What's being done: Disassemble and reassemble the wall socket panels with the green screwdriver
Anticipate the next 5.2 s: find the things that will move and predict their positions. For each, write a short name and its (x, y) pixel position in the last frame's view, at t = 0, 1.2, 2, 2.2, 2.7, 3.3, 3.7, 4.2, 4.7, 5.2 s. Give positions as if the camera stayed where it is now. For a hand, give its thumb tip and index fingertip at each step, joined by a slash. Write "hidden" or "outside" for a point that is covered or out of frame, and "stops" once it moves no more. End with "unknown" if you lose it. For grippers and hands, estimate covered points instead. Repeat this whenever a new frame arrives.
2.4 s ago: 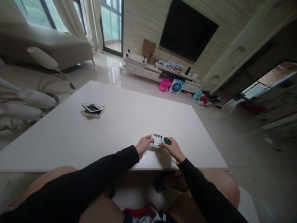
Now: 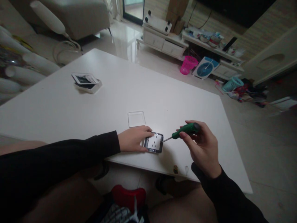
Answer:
green screwdriver: (182, 132) (181, 136) stops
right hand: (179, 133)/(184, 123) (180, 139)/(185, 125) (184, 140)/(190, 128) (186, 138)/(193, 125) (185, 139)/(192, 128) (188, 140)/(194, 127) (184, 141)/(193, 128) (185, 140)/(191, 125) (183, 140)/(191, 129) (185, 140)/(192, 126)

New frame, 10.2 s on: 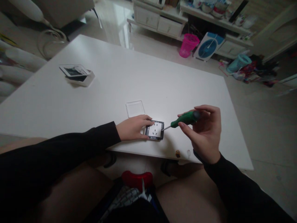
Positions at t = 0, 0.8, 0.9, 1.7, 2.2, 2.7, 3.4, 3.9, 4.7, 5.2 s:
green screwdriver: (181, 121) (185, 123) (186, 123) (183, 119) (178, 127) (166, 131) (162, 132) (161, 132) (166, 130) (163, 131)
right hand: (178, 125)/(195, 111) (179, 124)/(192, 111) (177, 123)/(193, 110) (186, 119)/(198, 107) (168, 128)/(169, 128) (165, 133)/(163, 132) stops

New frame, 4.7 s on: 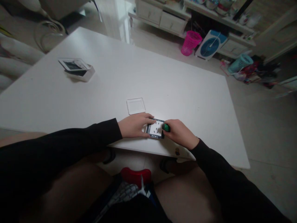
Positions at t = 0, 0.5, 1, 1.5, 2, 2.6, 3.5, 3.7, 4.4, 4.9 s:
green screwdriver: (167, 128) (164, 129) (163, 130) (163, 130) (162, 129) (164, 128) (164, 130) (168, 126) (182, 111) (189, 109)
left hand: (150, 137)/(156, 124) (150, 137)/(156, 124) (150, 137)/(156, 125) (150, 137)/(156, 125) (151, 137)/(155, 126) (150, 137)/(155, 126) (150, 137)/(156, 125) (150, 137)/(156, 125) (151, 129)/(150, 127) (143, 129)/(157, 131)
right hand: (165, 130)/(165, 132) (165, 131)/(164, 131) (165, 131)/(164, 131) (166, 131)/(164, 131) (165, 131)/(163, 130) (164, 131)/(163, 129) (163, 132)/(163, 132) (166, 129)/(167, 129) (179, 114)/(178, 115) (190, 116)/(185, 111)

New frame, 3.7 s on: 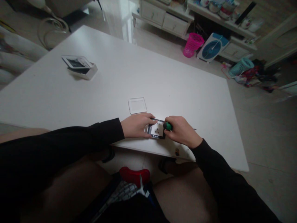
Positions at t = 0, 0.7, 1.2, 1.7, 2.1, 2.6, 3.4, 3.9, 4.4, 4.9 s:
green screwdriver: (168, 126) (183, 112) (191, 111) (191, 112) (190, 110) (188, 113) (186, 114) (185, 118) (183, 122) (184, 121)
wall socket panel with back box: (157, 129) (158, 128) (157, 130) (155, 135) (155, 128) stops
left hand: (151, 137)/(157, 125) (152, 129)/(151, 127) (144, 129)/(158, 131) (148, 137)/(156, 134) (149, 134)/(154, 128) (151, 137)/(157, 129) stops
right hand: (167, 129)/(168, 129) (180, 115)/(179, 115) (191, 117)/(186, 112) (188, 115)/(184, 108) (188, 111)/(201, 95) (184, 115)/(201, 100) (180, 119)/(200, 104) (176, 123)/(199, 108) (173, 126)/(195, 113) (174, 125)/(195, 113)

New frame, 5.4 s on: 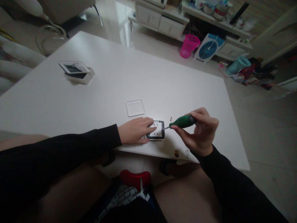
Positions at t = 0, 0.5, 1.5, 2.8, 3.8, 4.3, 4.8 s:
right hand: (172, 126)/(191, 113) (173, 127)/(190, 112) (174, 123)/(192, 108) (179, 123)/(193, 107) (180, 123)/(190, 108) (179, 122)/(192, 109) (182, 122)/(194, 106)

